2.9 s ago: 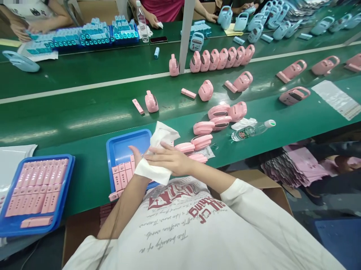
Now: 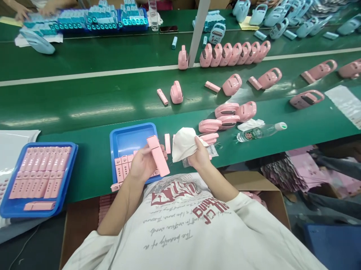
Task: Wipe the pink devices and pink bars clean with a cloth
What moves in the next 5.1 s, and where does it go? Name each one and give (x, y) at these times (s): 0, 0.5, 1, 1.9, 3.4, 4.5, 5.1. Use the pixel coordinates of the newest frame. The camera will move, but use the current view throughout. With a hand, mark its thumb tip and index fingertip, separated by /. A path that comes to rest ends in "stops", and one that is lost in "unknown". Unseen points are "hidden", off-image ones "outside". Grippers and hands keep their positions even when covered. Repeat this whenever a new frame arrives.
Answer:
white cloth: (184, 144) (190, 145) (191, 129) (193, 143) hidden (193, 138) (196, 147)
pink bar: (158, 156) (163, 153) (165, 157) (171, 147) (177, 160) stops
pink bar: hidden hidden hidden hidden (164, 156) (169, 143) (168, 143)
left hand: (154, 144)/(159, 143) (164, 148)/(169, 147) (165, 148)/(171, 154) (177, 149)/(175, 144) (156, 146)/(170, 149) (172, 149)/(170, 138) (156, 159)/(150, 148)
right hand: (195, 135)/(187, 134) (191, 143)/(182, 141) (196, 124)/(186, 125) (203, 136)/(201, 134) unknown

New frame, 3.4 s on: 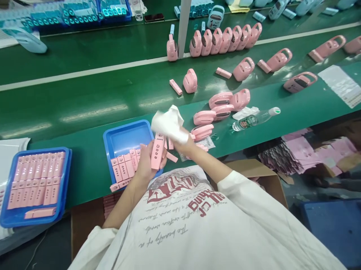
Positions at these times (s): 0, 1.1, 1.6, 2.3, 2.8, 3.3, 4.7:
white cloth: hidden (188, 131) (192, 141) (174, 136) (172, 137) (183, 142) (189, 147)
pink bar: (157, 152) (165, 139) (164, 139) hidden hidden hidden hidden
pink bar: hidden hidden hidden (156, 154) (161, 157) (154, 146) (164, 139)
left hand: (147, 143)/(163, 145) (168, 145)/(165, 134) (153, 157)/(146, 146) (155, 146)/(161, 151) (155, 141)/(166, 153) (153, 144)/(163, 141) (169, 147)/(165, 137)

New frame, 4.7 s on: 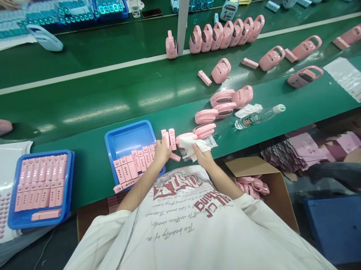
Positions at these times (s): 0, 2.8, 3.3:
white cloth: (192, 147) (159, 146) (164, 131)
pink bar: hidden (155, 124) (163, 154)
left hand: (171, 147)/(166, 137) (152, 131)/(158, 131) (167, 144)/(170, 143)
right hand: (192, 143)/(189, 145) (153, 167)/(151, 154) (165, 143)/(160, 138)

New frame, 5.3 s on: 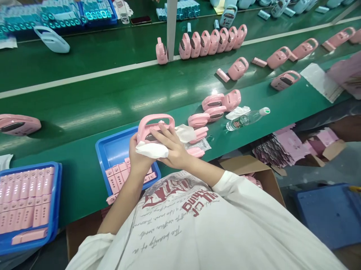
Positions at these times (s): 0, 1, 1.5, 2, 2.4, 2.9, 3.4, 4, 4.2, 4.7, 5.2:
white cloth: (161, 146) (173, 139) (179, 136) (175, 131) (172, 125) (168, 116) (160, 123) (155, 134) (177, 141) (201, 143) (195, 140)
pink speaker with handle: (155, 132) (149, 139) (144, 147) (136, 151) (155, 162) (148, 157) (140, 145) (131, 133) (127, 119) (108, 90) (118, 89)

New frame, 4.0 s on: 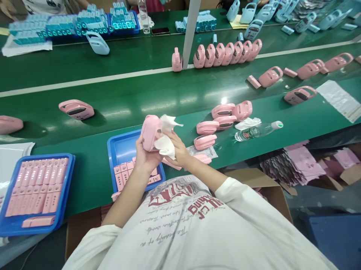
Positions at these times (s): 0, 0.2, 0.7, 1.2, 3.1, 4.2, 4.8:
white cloth: (166, 137) (186, 145) (209, 149) (203, 146) (180, 130) (202, 178) (160, 159)
pink bar: hidden (169, 133) (169, 133) (169, 130) (167, 98) stops
pink speaker with handle: (152, 133) (145, 122) (127, 94) (154, 95) stops
pink speaker with handle: (77, 110) (77, 110) (77, 110) (77, 110) (152, 148) (196, 154) (139, 163)
left hand: (144, 134)/(155, 132) (148, 127)/(146, 122) (136, 102)/(121, 98) (170, 133)/(166, 125) (158, 138)/(156, 120) (196, 175)/(177, 134) (161, 176)/(132, 144)
right hand: (164, 153)/(160, 148) (183, 143)/(178, 143) (207, 147)/(204, 150) (200, 144)/(198, 150) (159, 157)/(151, 142) (201, 133)/(180, 148) (160, 173)/(148, 159)

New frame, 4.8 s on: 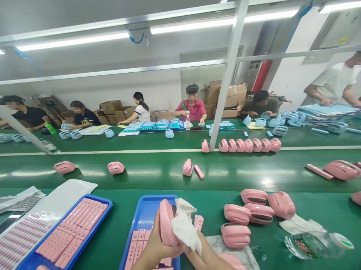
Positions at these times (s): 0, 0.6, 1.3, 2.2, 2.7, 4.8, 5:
white cloth: (185, 226) (220, 242) (211, 187) (241, 204) (243, 215) hidden (204, 206)
pink speaker with handle: (169, 223) (155, 224) (190, 218) (214, 224) (214, 231) (196, 201) (193, 202)
left hand: (182, 249)/(165, 204) (142, 231)/(155, 206) (171, 216)/(185, 200) (210, 252)/(193, 202) (219, 263)/(203, 208) (190, 201)/(189, 194) (187, 195)/(194, 199)
right hand: (183, 242)/(175, 223) (210, 216)/(207, 221) (203, 201)/(190, 190) (235, 222)/(220, 203) (215, 259)/(204, 206) unknown

